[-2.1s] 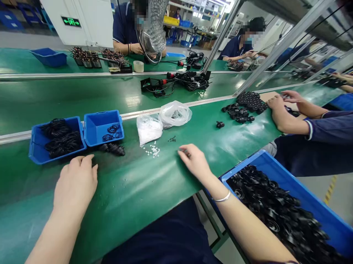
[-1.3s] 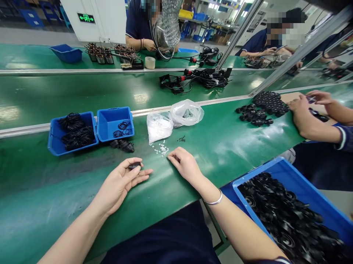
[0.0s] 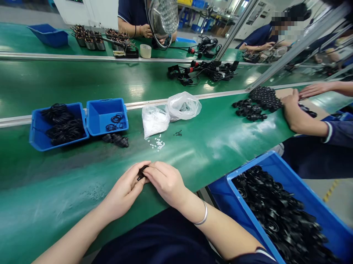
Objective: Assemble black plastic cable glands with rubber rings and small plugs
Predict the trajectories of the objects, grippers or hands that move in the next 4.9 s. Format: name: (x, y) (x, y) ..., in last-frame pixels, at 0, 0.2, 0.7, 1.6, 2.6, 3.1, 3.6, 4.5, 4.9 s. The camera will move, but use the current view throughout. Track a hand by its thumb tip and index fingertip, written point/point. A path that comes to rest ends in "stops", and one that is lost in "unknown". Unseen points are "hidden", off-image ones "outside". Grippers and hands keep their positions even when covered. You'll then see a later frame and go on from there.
black plastic cable gland: (142, 172) (150, 172) (148, 170) (146, 170) (154, 170) (152, 170) (149, 172) stops
left hand: (146, 179)/(151, 163) (151, 177)/(155, 165) (151, 174)/(155, 165) (149, 171)/(153, 163) (156, 171)/(158, 164) (154, 170)/(157, 165) (154, 176)/(157, 166) (151, 179)/(155, 168) (151, 179)/(154, 168)
right hand: (150, 176)/(143, 174) (169, 159)/(164, 157) (176, 137)/(174, 138) (178, 136)/(176, 136) (169, 137)/(169, 137) (180, 143)/(178, 142) (172, 158)/(171, 160) (153, 175)/(147, 173) (158, 183)/(147, 172)

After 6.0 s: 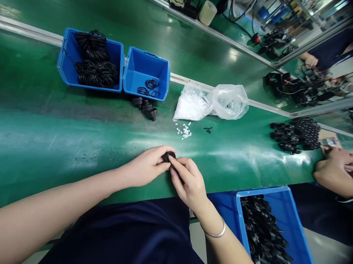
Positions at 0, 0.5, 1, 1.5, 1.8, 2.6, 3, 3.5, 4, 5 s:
black plastic cable gland: (169, 157) (170, 158) (172, 155) (169, 168) (195, 156) hidden hidden hidden hidden hidden
black plastic cable gland: hidden hidden hidden hidden hidden (153, 127) (166, 142) (172, 147) (167, 152) (167, 151)
left hand: (171, 165)/(177, 154) (172, 167)/(179, 153) (176, 154)/(183, 155) (176, 164)/(179, 155) (175, 159)/(179, 141) (158, 133)/(155, 122) (173, 149)/(169, 140) (178, 156)/(177, 141) (171, 142)/(178, 148) (173, 161)/(177, 144)
right hand: (175, 173)/(172, 157) (177, 174)/(169, 158) (179, 173)/(182, 154) (167, 172)/(166, 157) (193, 162)/(197, 148) (209, 138)/(206, 138) (198, 136)/(194, 136) (200, 141)/(197, 142) (198, 148)/(196, 145) (187, 159)/(184, 159)

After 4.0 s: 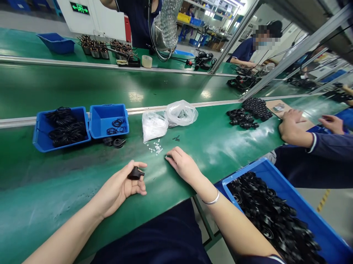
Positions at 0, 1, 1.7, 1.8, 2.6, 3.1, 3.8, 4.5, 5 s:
black plastic cable gland: (136, 173) (141, 173) (142, 175) (142, 175) (141, 176) (144, 177) (147, 178) stops
left hand: (136, 164)/(146, 166) (145, 178)/(146, 163) (143, 180)/(148, 164) (142, 180)/(147, 163) (148, 176)/(151, 166) (150, 181)/(152, 170) (147, 185)/(152, 171) (146, 184)/(151, 170) (148, 180)/(153, 171)
right hand: (168, 158)/(167, 157) (154, 172)/(151, 173) (144, 174)/(140, 177) (144, 174)/(140, 177) (182, 141)/(181, 142) (159, 165)/(157, 167) (151, 184)/(142, 178) (154, 185)/(143, 173) (156, 184)/(148, 168)

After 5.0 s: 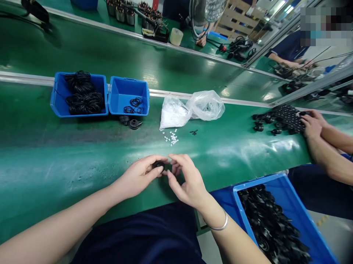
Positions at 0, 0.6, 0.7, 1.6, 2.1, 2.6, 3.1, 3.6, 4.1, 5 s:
black plastic cable gland: (158, 166) (185, 152) (208, 142) (255, 114) (255, 114) (255, 114) (255, 114) (255, 114) hidden hidden
black plastic cable gland: (135, 124) (135, 124) (135, 124) (142, 142) (147, 151) (146, 152) (151, 156) (150, 158) (155, 161) (156, 162)
left hand: (163, 170)/(169, 162) (157, 157)/(161, 138) (148, 143)/(150, 125) (148, 147)/(146, 139) (153, 155)/(152, 148) (153, 156)/(152, 148) (158, 162)/(158, 155) (159, 160)/(156, 157) (164, 162)/(168, 158) (159, 169)/(166, 156)
right hand: (170, 175)/(166, 158) (188, 158)/(191, 148) (210, 144)/(214, 140) (183, 133)/(181, 133) (182, 131)/(179, 133) (184, 134)/(182, 136) (185, 140)/(183, 141) (187, 144)/(185, 146) (186, 144)/(183, 146) (164, 167)/(159, 166)

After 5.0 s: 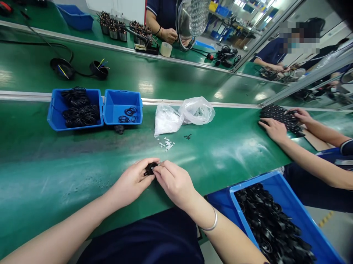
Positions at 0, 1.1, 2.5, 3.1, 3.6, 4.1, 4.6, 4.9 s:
black plastic cable gland: (151, 169) (156, 170) (152, 170) (153, 170) (154, 170) (154, 170) (156, 181) (206, 145)
left hand: (154, 175)/(160, 162) (162, 174)/(162, 165) (160, 178)/(162, 165) (157, 176)/(161, 164) (157, 177)/(162, 165) (159, 174)/(164, 166) (157, 177)/(164, 163) (133, 146)/(127, 129)
right hand: (158, 173)/(153, 172) (193, 140)/(192, 140) (157, 170)/(154, 170) (159, 181)/(152, 170) (160, 184)/(152, 170) (168, 179)/(164, 163) (156, 185)/(152, 170) (202, 149)/(209, 144)

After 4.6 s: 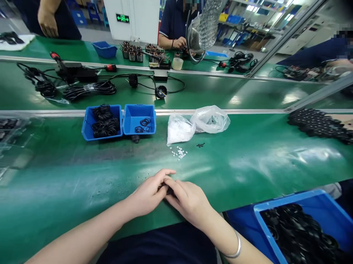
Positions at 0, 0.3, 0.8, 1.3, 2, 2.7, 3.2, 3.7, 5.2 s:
black plastic cable gland: (169, 190) (222, 155) (285, 143) stops
black plastic cable gland: (136, 139) (137, 141) (141, 146) (144, 151) (161, 167) (161, 170) (167, 178) stops
left hand: (170, 186)/(177, 172) (147, 154)/(143, 139) (143, 149)/(140, 135) (149, 155)/(145, 158) (158, 166)/(167, 164) (163, 170)/(168, 163) (174, 186)/(176, 173) (170, 186)/(175, 171) (174, 182)/(174, 172)
right hand: (169, 194)/(165, 179) (217, 159)/(225, 154) (190, 152)/(188, 153) (198, 163)/(194, 162) (198, 164)/(197, 166) (198, 166)/(196, 167) (198, 166)/(195, 167) (173, 184)/(169, 181) (209, 145)/(207, 146)

